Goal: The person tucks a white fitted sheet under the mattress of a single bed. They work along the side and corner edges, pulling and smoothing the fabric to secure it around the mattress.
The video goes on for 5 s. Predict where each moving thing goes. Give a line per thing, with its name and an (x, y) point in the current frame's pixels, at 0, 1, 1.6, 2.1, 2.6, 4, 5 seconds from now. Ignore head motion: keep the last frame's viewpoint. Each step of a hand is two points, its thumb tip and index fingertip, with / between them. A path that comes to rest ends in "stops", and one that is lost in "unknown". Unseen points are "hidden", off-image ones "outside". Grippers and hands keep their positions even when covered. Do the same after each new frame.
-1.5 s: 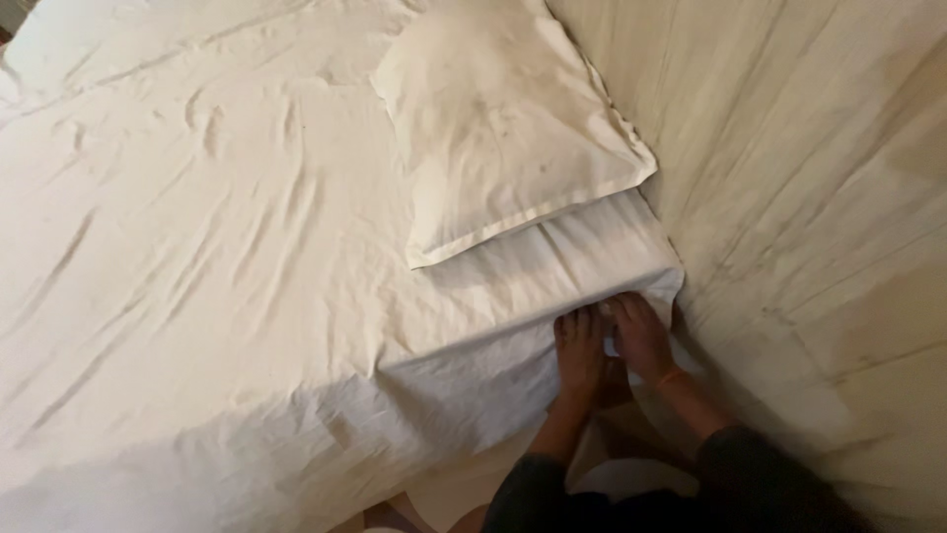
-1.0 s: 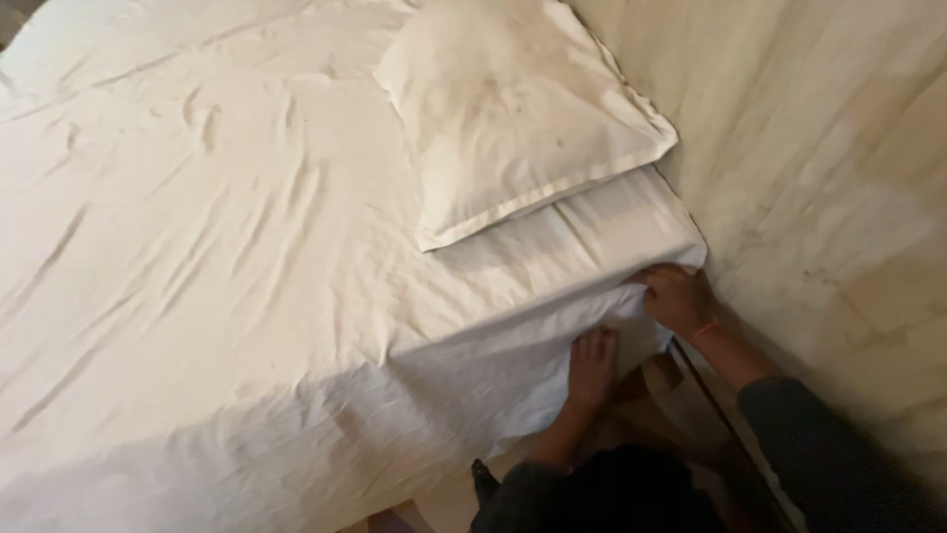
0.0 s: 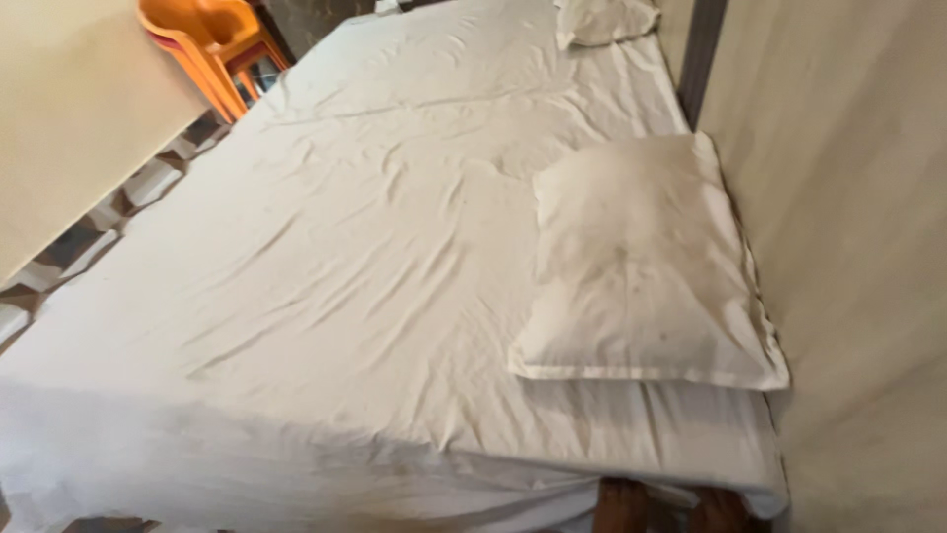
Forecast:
white bed sheet: (377, 274) (369, 284) (378, 271) (387, 281) (379, 287) (399, 247) (374, 279)
left hand: (655, 492)/(648, 464) (657, 523)/(652, 489) (668, 509)/(656, 469) (656, 516)/(649, 468) outside/(663, 522) (733, 530)/(718, 506) outside
right hand: (704, 477)/(700, 471) (708, 489)/(705, 472) (711, 470)/(702, 449) (719, 517)/(710, 494) (676, 490)/(666, 489) (735, 520)/(732, 493) (683, 498)/(682, 495)

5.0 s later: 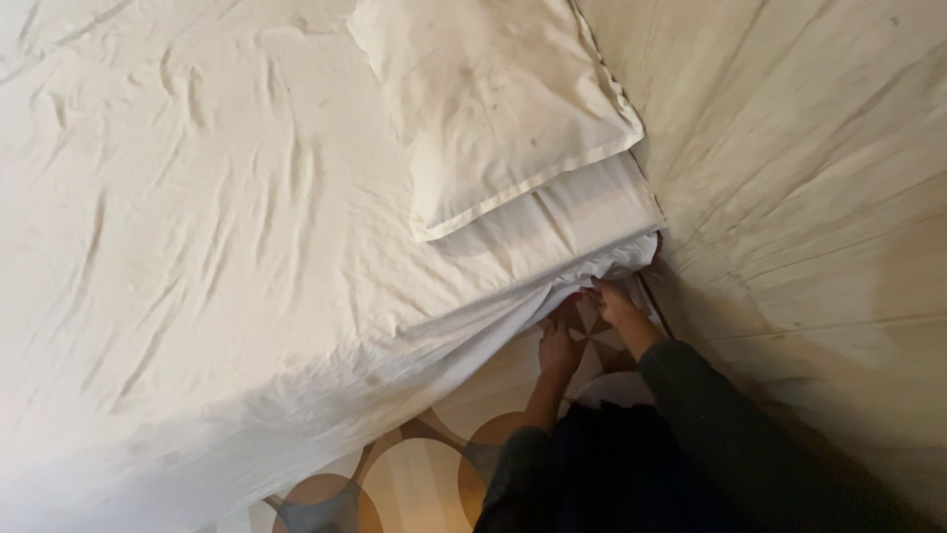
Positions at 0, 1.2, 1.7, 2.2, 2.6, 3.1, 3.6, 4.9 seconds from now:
white bed sheet: (237, 230) (233, 186) (228, 217) (226, 208) (231, 187) (236, 211) (238, 211) (246, 191)
left hand: (588, 337)/(565, 319) (608, 277)/(592, 258) (603, 293)/(595, 275) (606, 282)/(592, 252) (610, 281)/(596, 271) (612, 297)/(598, 269) (596, 300)/(586, 269) (619, 305)/(607, 277)
right hand: (588, 272)/(586, 270) (611, 261)/(611, 253) (618, 267)/(612, 253) (614, 264)/(612, 247) (612, 263)/(609, 249) (620, 283)/(617, 254) (598, 290)/(601, 255) (619, 289)/(621, 265)

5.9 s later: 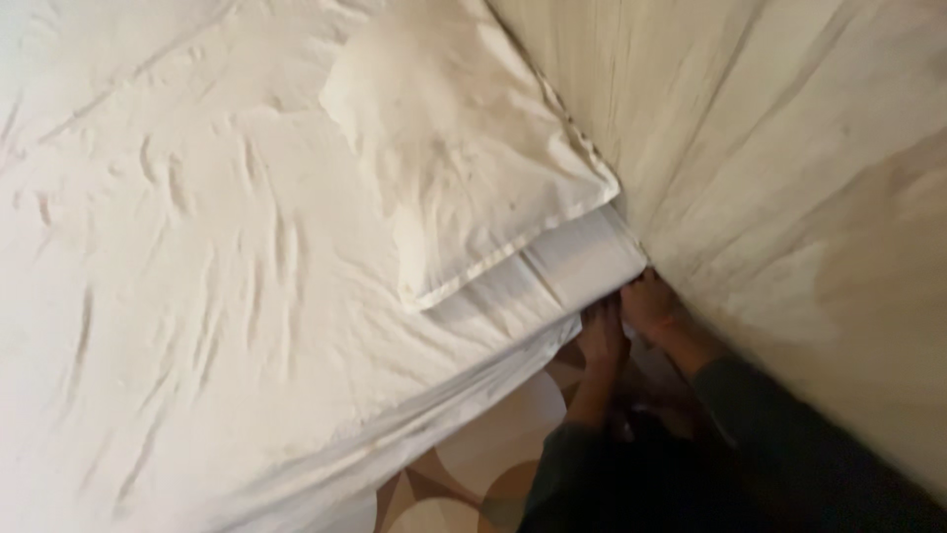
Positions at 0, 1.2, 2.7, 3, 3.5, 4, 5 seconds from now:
white bed sheet: (222, 266) (225, 311) (237, 305) (238, 300) (245, 287) (234, 263) (226, 341)
left hand: (617, 333)/(610, 289) (559, 360)/(550, 343) (565, 374)/(549, 343) (575, 384)/(554, 347) (588, 357)/(548, 323) (606, 332)/(585, 320) (507, 422)/(493, 395)
right hand: (624, 300)/(628, 287) (568, 365)/(556, 345) (582, 351)/(573, 333) (590, 351)/(571, 335) (593, 356)/(580, 330) (606, 313)/(600, 303) (535, 389)/(527, 374)

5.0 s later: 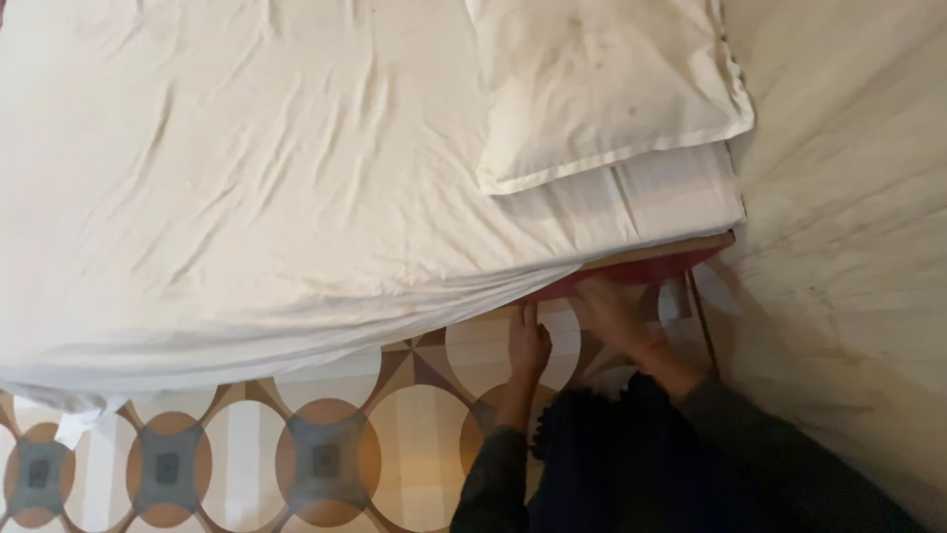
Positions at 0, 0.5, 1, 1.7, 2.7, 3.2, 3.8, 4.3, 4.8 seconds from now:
white bed sheet: (296, 170) (287, 168) (299, 177) (301, 198) (293, 149) (302, 182) (294, 184) (288, 168) (293, 202)
left hand: (539, 328)/(533, 301) (526, 300)/(520, 276) (531, 283)/(527, 274) (529, 298)/(526, 277) (532, 291)/(529, 264) (554, 312)/(540, 289) (528, 290)/(527, 274) (532, 282)/(521, 260) (527, 277)/(521, 265)
right hand: (580, 303)/(577, 287) (554, 299)/(540, 268) (552, 302)/(538, 267) (560, 293)/(548, 269) (553, 291)/(543, 265) (558, 299)/(550, 268) (551, 290)/(539, 269) (547, 286)/(532, 260) (551, 296)/(529, 272)

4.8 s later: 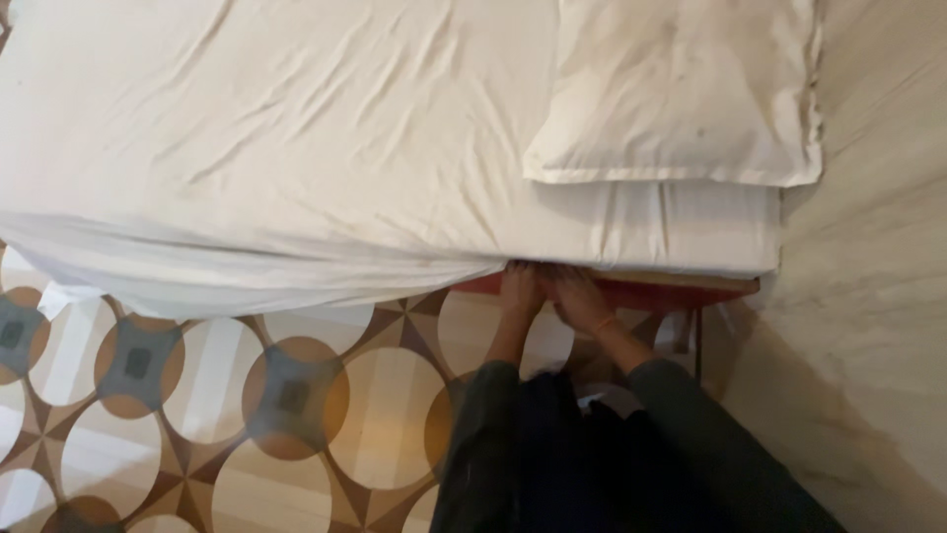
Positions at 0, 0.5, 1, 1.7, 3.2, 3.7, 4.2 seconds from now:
white bed sheet: (326, 141) (314, 142) (308, 124) (331, 106) (316, 110) (317, 146) (313, 149)
left hand: (538, 277)/(536, 263) (496, 308)/(498, 279) (478, 284)/(476, 257) (487, 267)/(484, 261) (515, 275)/(513, 273) (501, 303)/(501, 290) (426, 276)/(424, 249)
right hand: (557, 302)/(543, 273) (518, 290)/(511, 263) (510, 282)/(497, 254) (499, 287)/(497, 263) (516, 273)/(519, 264) (497, 294)/(500, 263) (451, 279)/(442, 254)

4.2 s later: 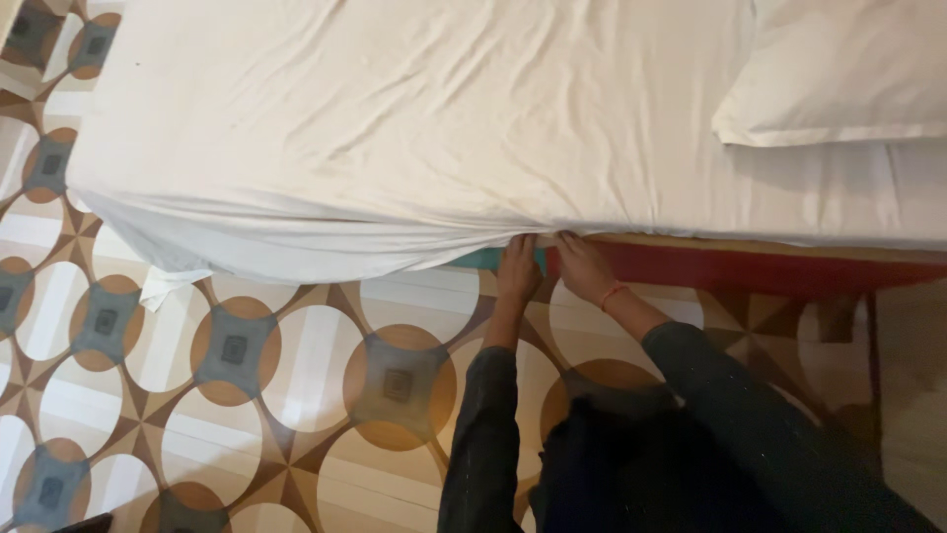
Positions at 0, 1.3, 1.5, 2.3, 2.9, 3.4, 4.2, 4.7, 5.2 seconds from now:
white bed sheet: (429, 118) (437, 104) (434, 111) (434, 104) (455, 86) (461, 90) (421, 101) (415, 100) (448, 87)
left hand: (533, 258)/(534, 229) (551, 255)/(533, 232) (553, 266)/(539, 237) (547, 251)/(549, 232) (550, 251)/(549, 228) (555, 244)/(553, 220) (482, 266)/(479, 235) (462, 248)/(465, 218) (467, 254)/(467, 222)
right hand: (566, 263)/(557, 236) (562, 253)/(547, 229) (556, 259)/(547, 230) (570, 256)/(564, 230) (553, 243)/(554, 242) (556, 237)/(559, 235) (509, 253)/(507, 220) (497, 247)/(491, 217) (499, 243)/(491, 221)

